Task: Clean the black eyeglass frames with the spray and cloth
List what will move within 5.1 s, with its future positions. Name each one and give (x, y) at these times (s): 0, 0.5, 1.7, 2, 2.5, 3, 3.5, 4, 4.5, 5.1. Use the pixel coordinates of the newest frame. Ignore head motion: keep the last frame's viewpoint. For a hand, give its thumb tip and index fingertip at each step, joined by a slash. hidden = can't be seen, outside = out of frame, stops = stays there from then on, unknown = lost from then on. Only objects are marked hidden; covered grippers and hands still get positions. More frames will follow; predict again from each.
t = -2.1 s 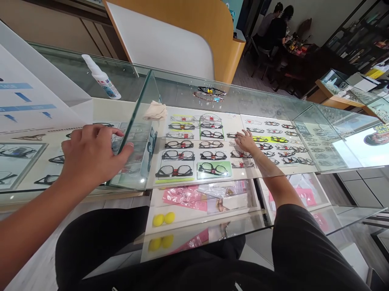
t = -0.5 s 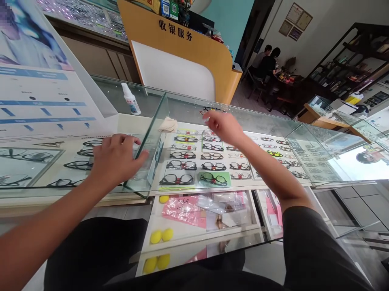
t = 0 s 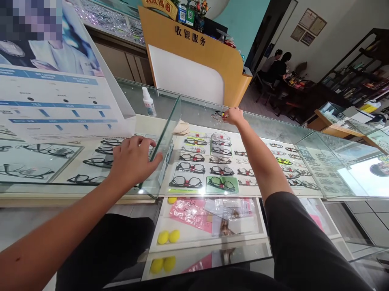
black eyeglasses with orange accents: (222, 114) (225, 115) (215, 211) (223, 179) (224, 154) (246, 139) (242, 141) (240, 141) (241, 140) (243, 142)
right hand: (223, 120)/(223, 120) (229, 122)/(227, 122) (220, 219)/(219, 219) (229, 182)/(226, 183) (228, 157)/(224, 156) (246, 144)/(243, 144) (244, 146)/(241, 147) (241, 144)/(239, 144) (241, 144)/(239, 143) (200, 180)/(198, 178)

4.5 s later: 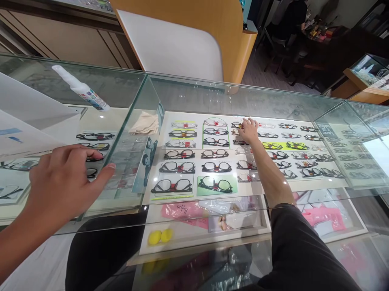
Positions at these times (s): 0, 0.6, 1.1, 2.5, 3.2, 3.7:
two black eyeglasses with red and orange tags: (215, 176) (215, 176) (215, 176) (221, 172) (225, 189) (263, 280)
left hand: (111, 160)/(102, 158) (115, 161)/(108, 154) (171, 245)/(172, 242) (220, 182)/(215, 182) (221, 198)/(219, 195) (252, 288)/(238, 269)
right hand: (241, 130)/(239, 128) (186, 184)/(185, 182) (247, 202)/(250, 201) (274, 166)/(278, 161) stops

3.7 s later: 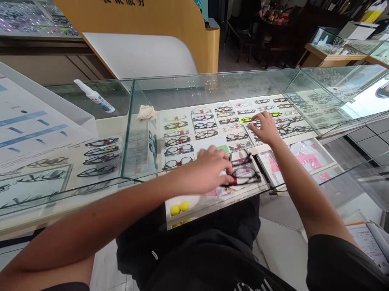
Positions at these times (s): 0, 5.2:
two black eyeglasses with red and orange tags: (239, 168) (215, 132)
two dark thin-rimmed eyeglasses: (206, 130) (222, 186)
left hand: (236, 178)/(229, 179) (218, 196)/(216, 196)
right hand: (249, 125)/(251, 122) (217, 246)/(208, 249)

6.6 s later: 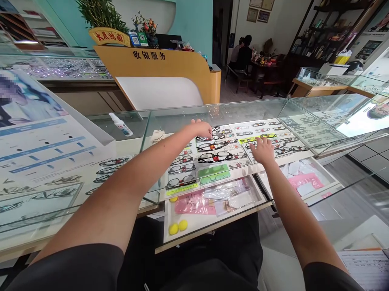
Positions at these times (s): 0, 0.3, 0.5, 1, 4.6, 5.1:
two dark thin-rimmed eyeglasses: (218, 132) (216, 132) (207, 131) stops
clear and black eyeglasses bunch: hidden hidden hidden hidden (218, 168) (233, 201)
left hand: (216, 142)/(209, 138) (215, 140)/(210, 136) (219, 143)/(218, 130) (218, 154)/(215, 155) (217, 176)/(216, 176) (231, 203)/(229, 203)

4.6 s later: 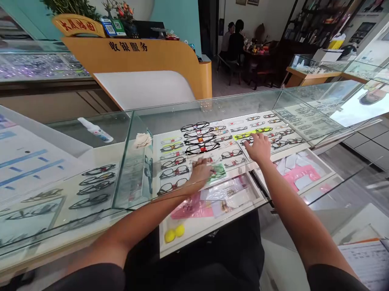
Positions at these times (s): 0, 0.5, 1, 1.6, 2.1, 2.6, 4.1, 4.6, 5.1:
clear and black eyeglasses bunch: (213, 170) (228, 209) (200, 110) (193, 119) stops
two black eyeglasses with red tags: (174, 179) (174, 179) (174, 179) (174, 179) (174, 179) (174, 179) (174, 179) (177, 178) (183, 189)
left hand: (212, 178)/(212, 178) (226, 213)/(224, 212) (200, 117)/(197, 116) (196, 122)/(192, 122) (199, 122)/(192, 117) (202, 115)/(197, 113) (174, 188)/(177, 186) (177, 183)/(176, 182) (179, 194)/(181, 194)

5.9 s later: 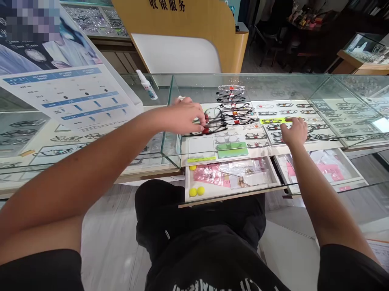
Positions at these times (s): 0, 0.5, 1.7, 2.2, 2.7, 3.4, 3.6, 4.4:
two black eyeglasses with red tags: (210, 122) (205, 117) (200, 118) stops
black and brown eyeglasses bunch: hidden hidden hidden hidden (216, 147) (211, 118) (202, 76) (191, 90)
left hand: (207, 130)/(201, 130) (200, 121)/(198, 123) unknown

